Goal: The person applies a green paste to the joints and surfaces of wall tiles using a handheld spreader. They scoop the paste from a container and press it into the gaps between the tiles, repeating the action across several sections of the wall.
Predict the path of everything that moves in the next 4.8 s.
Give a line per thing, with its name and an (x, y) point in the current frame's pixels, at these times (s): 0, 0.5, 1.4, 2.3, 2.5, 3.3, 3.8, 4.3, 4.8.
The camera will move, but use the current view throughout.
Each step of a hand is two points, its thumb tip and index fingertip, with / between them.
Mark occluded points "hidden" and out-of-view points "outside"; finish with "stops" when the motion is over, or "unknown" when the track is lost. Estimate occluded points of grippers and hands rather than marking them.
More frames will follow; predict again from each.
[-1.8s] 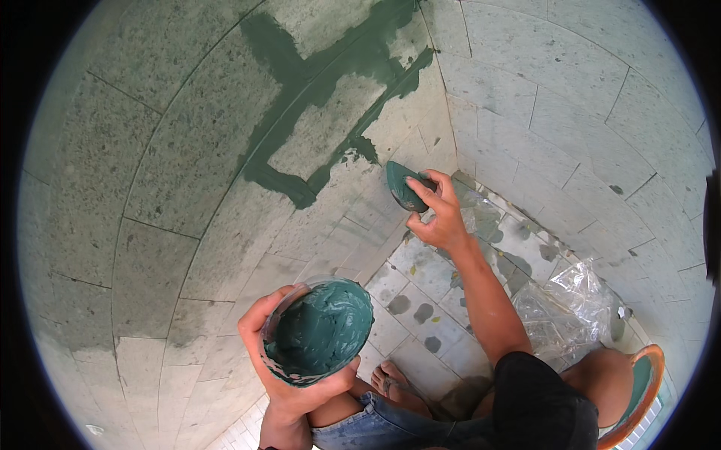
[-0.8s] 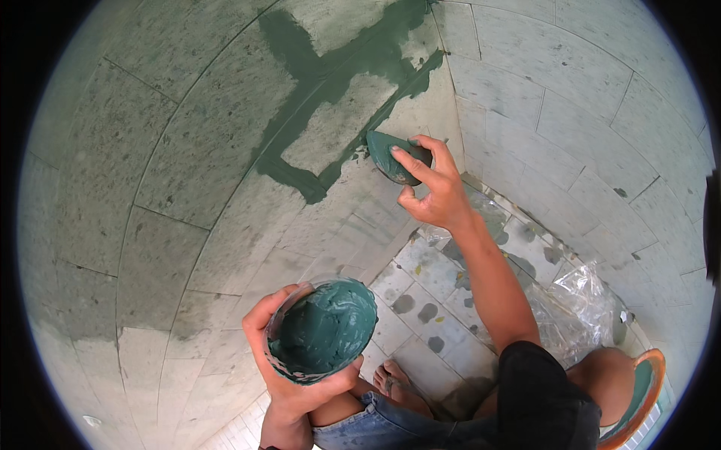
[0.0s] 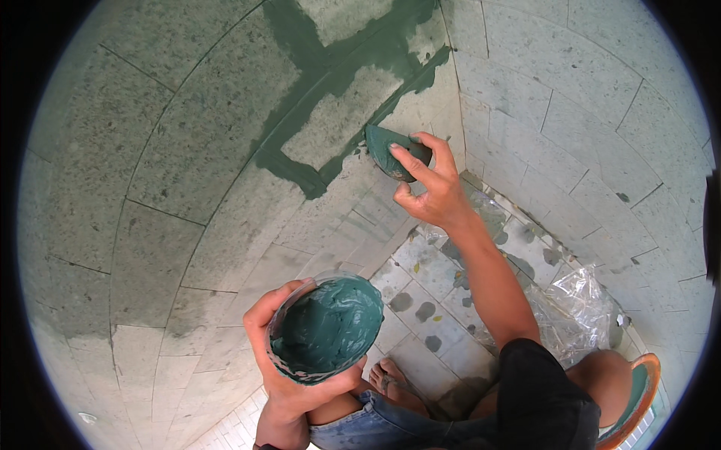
half-round paste-covered spreader: (395, 154) (398, 159) (407, 180) (414, 187) (418, 177) (391, 166) (372, 173) (400, 184) (437, 175)
right hand: (409, 184)/(394, 152) (410, 190)/(396, 155) (414, 206)/(406, 174) (417, 210)/(410, 182) (420, 205)/(420, 172) (400, 197)/(388, 164) (374, 205)/(371, 165) (396, 211)/(398, 177) (462, 174)/(437, 164)

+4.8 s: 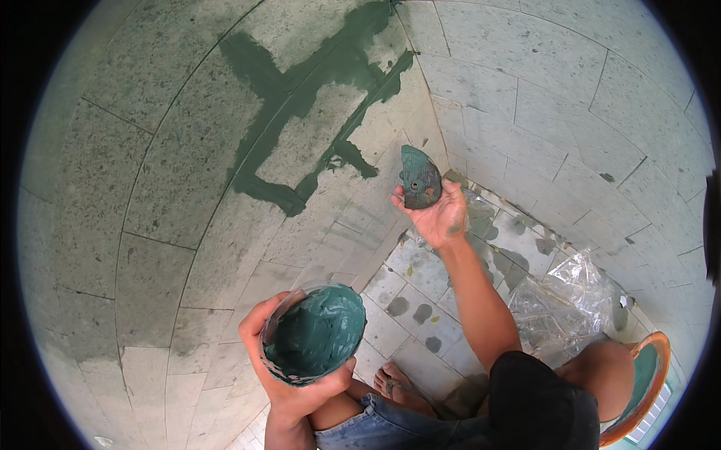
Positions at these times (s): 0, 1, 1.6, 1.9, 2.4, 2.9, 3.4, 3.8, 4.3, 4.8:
plastic cup of green paste: (314, 332) (303, 333) (306, 332) (307, 328) (299, 310) (302, 285) (368, 290) (363, 296) (361, 304) (367, 304)
half-round paste-covered spreader: (419, 178) (397, 174) (380, 187) (404, 175) (408, 171) (404, 199) (375, 272) (366, 271) (370, 284) (374, 298)
left hand: (357, 362)/(272, 296) (346, 359)/(260, 299) (346, 355)/(263, 297) (348, 354)/(263, 294) (338, 340)/(251, 278) (333, 310)/(269, 258) (380, 305)/(345, 275) (377, 315)/(338, 283) (372, 318)/(339, 286) (377, 316)/(348, 287)
right hand: (443, 175)/(418, 167) (390, 197)/(399, 172) (371, 211)/(382, 182) (392, 201)/(398, 172) (392, 194)/(400, 168) (411, 201)/(393, 193) (361, 278)/(376, 267) (353, 281)/(380, 269) (364, 298)/(374, 279) (361, 277)/(387, 287)

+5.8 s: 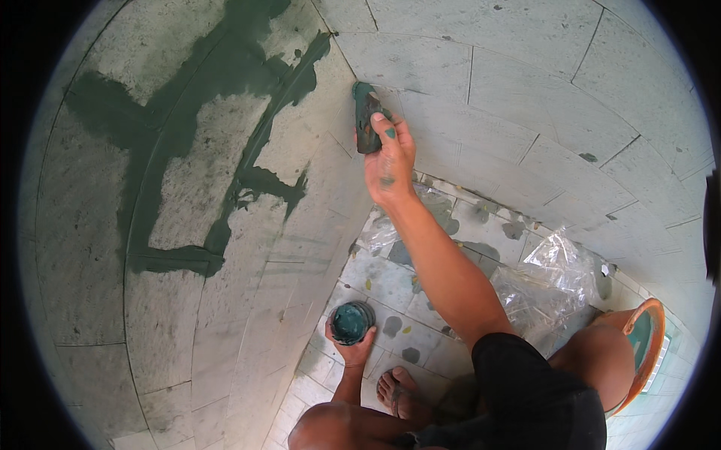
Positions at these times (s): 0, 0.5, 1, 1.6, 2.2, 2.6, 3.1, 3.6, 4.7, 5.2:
half-round paste-covered spreader: (367, 118) (363, 128) (363, 105) (341, 158) (349, 147) (335, 175) (317, 179) (334, 153) (331, 171) (344, 191)
right hand: (373, 116)/(375, 110) (365, 151)/(368, 129) (368, 127)/(369, 104) (356, 181)/(349, 151) (357, 179)/(354, 147) (343, 199)/(334, 171) (312, 211)/(317, 179) (341, 185)/(340, 152) (340, 200)/(340, 165) (363, 200)/(344, 177)

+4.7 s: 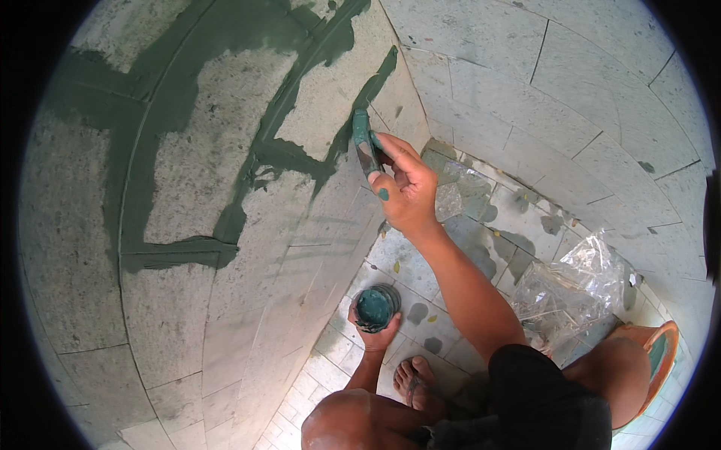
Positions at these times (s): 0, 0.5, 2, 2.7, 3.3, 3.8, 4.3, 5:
half-round paste-covered spreader: (366, 145) (381, 169) (356, 166) (340, 221) (358, 188) (418, 77) (423, 77) (418, 74)
right hand: (376, 179)/(377, 139) (403, 181)/(381, 153) (346, 192)/(364, 158) (348, 231)/(346, 199) (370, 189)/(365, 162) (414, 80)/(421, 69) (422, 87)/(429, 71) (416, 80)/(421, 65)

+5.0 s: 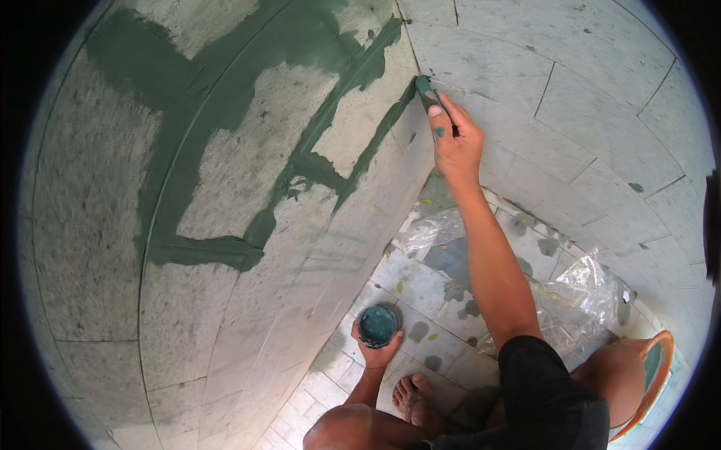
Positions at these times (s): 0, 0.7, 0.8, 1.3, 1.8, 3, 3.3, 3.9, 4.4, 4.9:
half-round paste-covered spreader: (433, 103) (361, 228) (352, 249) (336, 273) (333, 277) (349, 234) (371, 221) (352, 236) (343, 268) (387, 312)
right hand: (431, 109)/(436, 95) (361, 248)/(362, 216) (356, 265)/(354, 235) (333, 295)/(335, 262) (335, 295)/(334, 265) (344, 257)/(350, 222) (368, 252)/(367, 216) (350, 271)/(348, 235) (347, 294)/(343, 264) (382, 323)/(388, 313)

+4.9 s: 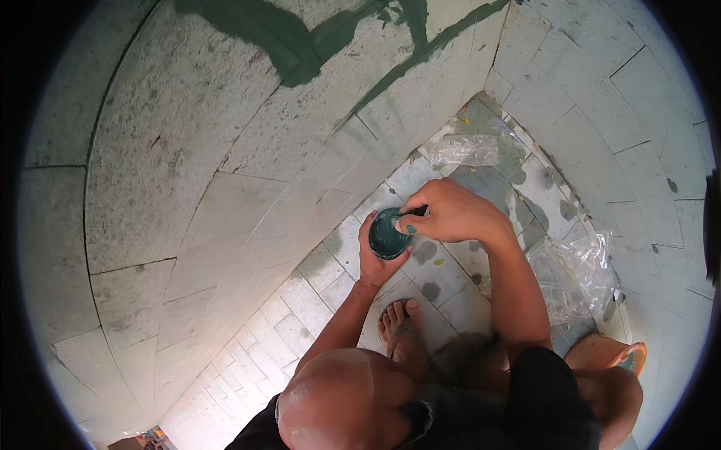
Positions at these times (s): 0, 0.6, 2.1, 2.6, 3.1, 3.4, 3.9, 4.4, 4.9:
plastic cup of green paste: (390, 234) (402, 240) (372, 249) (376, 244) (379, 243) (377, 244) (381, 239) stops
half-round paste-covered spreader: (409, 217) (404, 238) (368, 157) (370, 138) (377, 131) (369, 167) (387, 169) (382, 156) (397, 161)
right hand: (403, 228)/(408, 219) (389, 240)/(415, 242) (364, 189)/(365, 149) (356, 171)/(370, 133) (370, 163)/(382, 119) (373, 193)/(370, 152) (386, 190)/(387, 156) (373, 177)/(383, 154) (386, 179)/(405, 152)

